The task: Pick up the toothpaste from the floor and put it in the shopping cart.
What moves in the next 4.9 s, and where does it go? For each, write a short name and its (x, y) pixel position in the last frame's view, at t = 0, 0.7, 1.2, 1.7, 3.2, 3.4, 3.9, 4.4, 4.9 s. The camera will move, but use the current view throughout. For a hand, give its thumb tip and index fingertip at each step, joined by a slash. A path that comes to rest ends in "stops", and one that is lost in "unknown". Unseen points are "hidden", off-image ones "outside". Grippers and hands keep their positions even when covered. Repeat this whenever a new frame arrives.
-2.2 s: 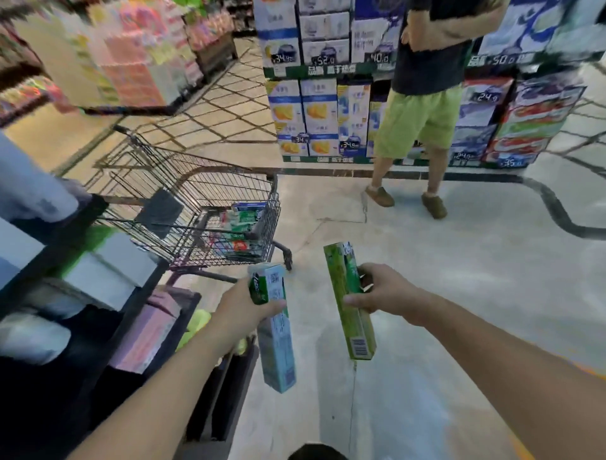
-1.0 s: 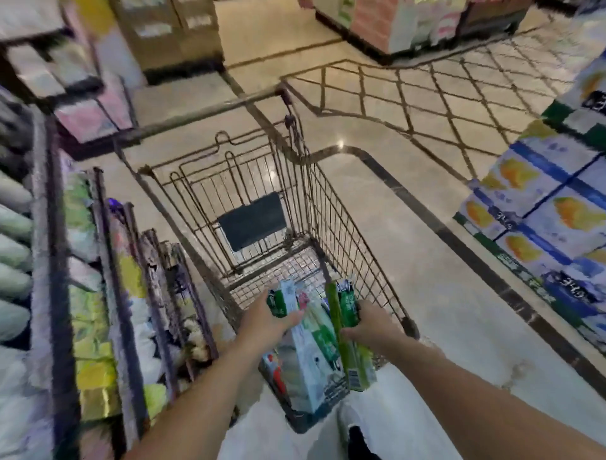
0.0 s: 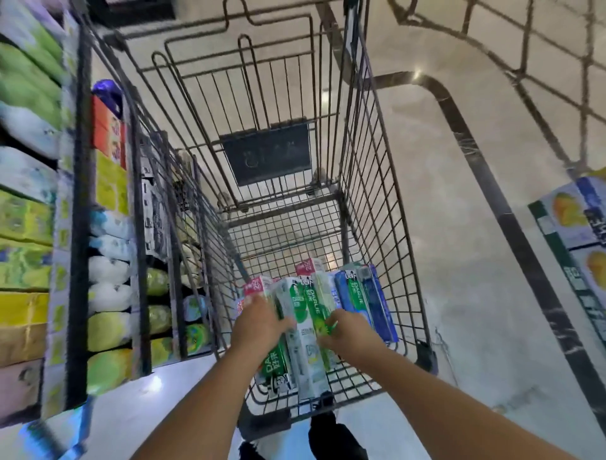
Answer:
light blue toothpaste box: (303, 337) outside hidden hidden hidden hidden hidden hidden hidden
green toothpaste box: (320, 322) outside hidden hidden hidden hidden hidden hidden hidden
left hand: (295, 317)/(258, 302) outside unknown
right hand: (318, 338)/(328, 321) (159, 431)/(199, 382) unknown

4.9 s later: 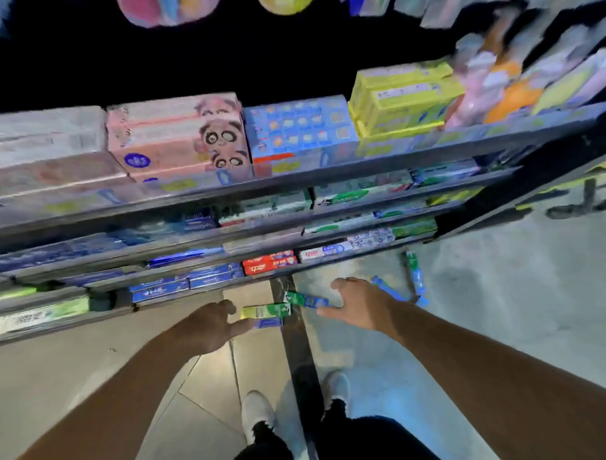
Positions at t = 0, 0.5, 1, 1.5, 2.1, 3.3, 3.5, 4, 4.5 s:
dark blue toothpaste box: (266, 323) (266, 323) (259, 324) (262, 331) (234, 332) outside outside outside outside
green and blue Darlie toothpaste box: (306, 301) (306, 301) (302, 307) (311, 309) (315, 313) outside outside outside outside
left hand: (255, 320)/(237, 310) (254, 333)/(247, 318) (253, 337)/(255, 320) (251, 329)/(253, 323) (238, 343)/(218, 342) outside outside outside outside
right hand: (318, 308)/(335, 285) (300, 313)/(310, 301) (304, 317)/(308, 306) (309, 318)/(316, 309) (311, 330)/(325, 313) outside outside outside outside

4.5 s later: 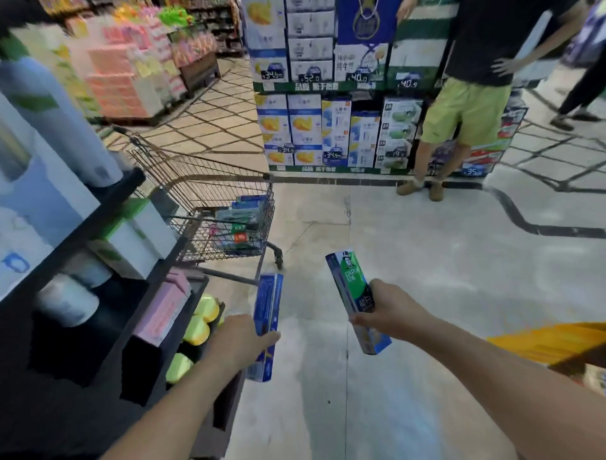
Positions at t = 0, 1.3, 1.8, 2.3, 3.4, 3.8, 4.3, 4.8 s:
dark blue toothpaste box: (265, 326) (242, 159) (221, 168) (235, 190) (240, 185) (240, 185) hidden hidden
green and blue Darlie toothpaste box: (358, 303) (274, 147) (240, 159) (244, 194) (246, 175) (246, 175) hidden hidden
left hand: (279, 331)/(254, 342) (250, 164)/(241, 166) (229, 170)/(221, 175) (244, 191)/(240, 193) (225, 181)/(227, 186) (257, 213)/(269, 229) (388, 296)/(413, 318) (421, 431)/(455, 447)
right hand: (349, 317)/(366, 302) (270, 155)/(277, 150) (241, 167)/(243, 161) (245, 200)/(247, 195) (229, 171)/(230, 173) (244, 190)/(241, 192) (313, 266)/(297, 267) (312, 395)/(277, 407)

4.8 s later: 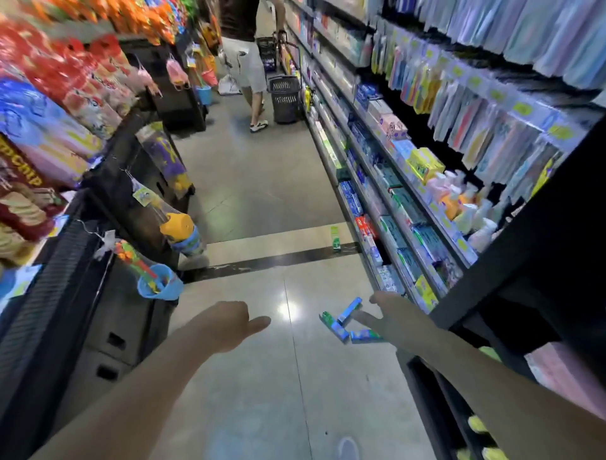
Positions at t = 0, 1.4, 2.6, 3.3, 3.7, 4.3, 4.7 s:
left hand: (267, 316)/(240, 325) (259, 157)/(253, 161) (334, 141)/(338, 145) (335, 174)/(338, 176) (336, 195)/(339, 196) (331, 236)/(344, 235) (336, 242)/(344, 242)
right hand: (352, 313)/(374, 309) (305, 175)/(322, 183) (345, 152)/(357, 169) (347, 184)/(357, 200) (349, 205)/(356, 219) (341, 245)/(348, 257) (345, 268)/(352, 280)

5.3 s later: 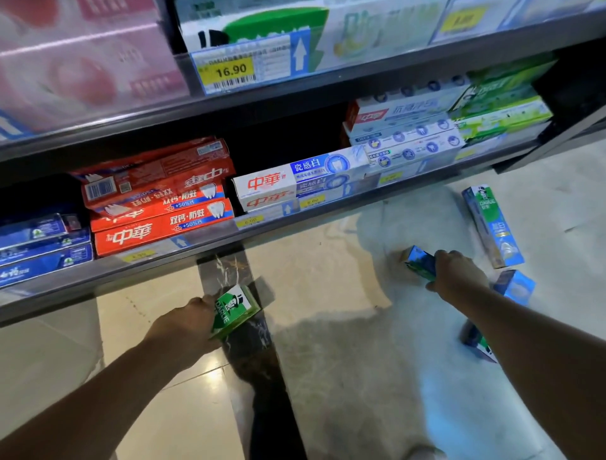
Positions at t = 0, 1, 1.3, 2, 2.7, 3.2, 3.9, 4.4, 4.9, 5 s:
lime green Darlie toothpaste box: (216, 319) hidden hidden hidden hidden hidden hidden hidden outside outside
green and blue Darlie toothpaste box: (443, 273) hidden hidden hidden hidden hidden hidden hidden outside outside

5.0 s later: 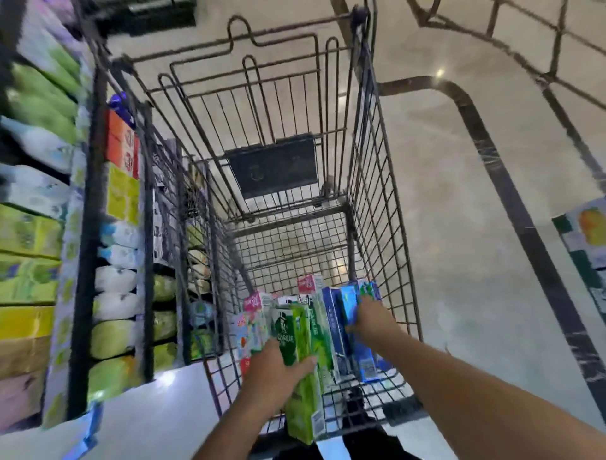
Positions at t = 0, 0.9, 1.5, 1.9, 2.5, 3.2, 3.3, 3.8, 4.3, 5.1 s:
lime green Darlie toothpaste box: (298, 372) (332, 341) (332, 341) hidden hidden hidden hidden hidden hidden hidden
left hand: (318, 350)/(274, 329) (305, 348)/(291, 337) outside unknown
right hand: (348, 331)/(358, 321) (359, 331)/(365, 307) outside outside unknown

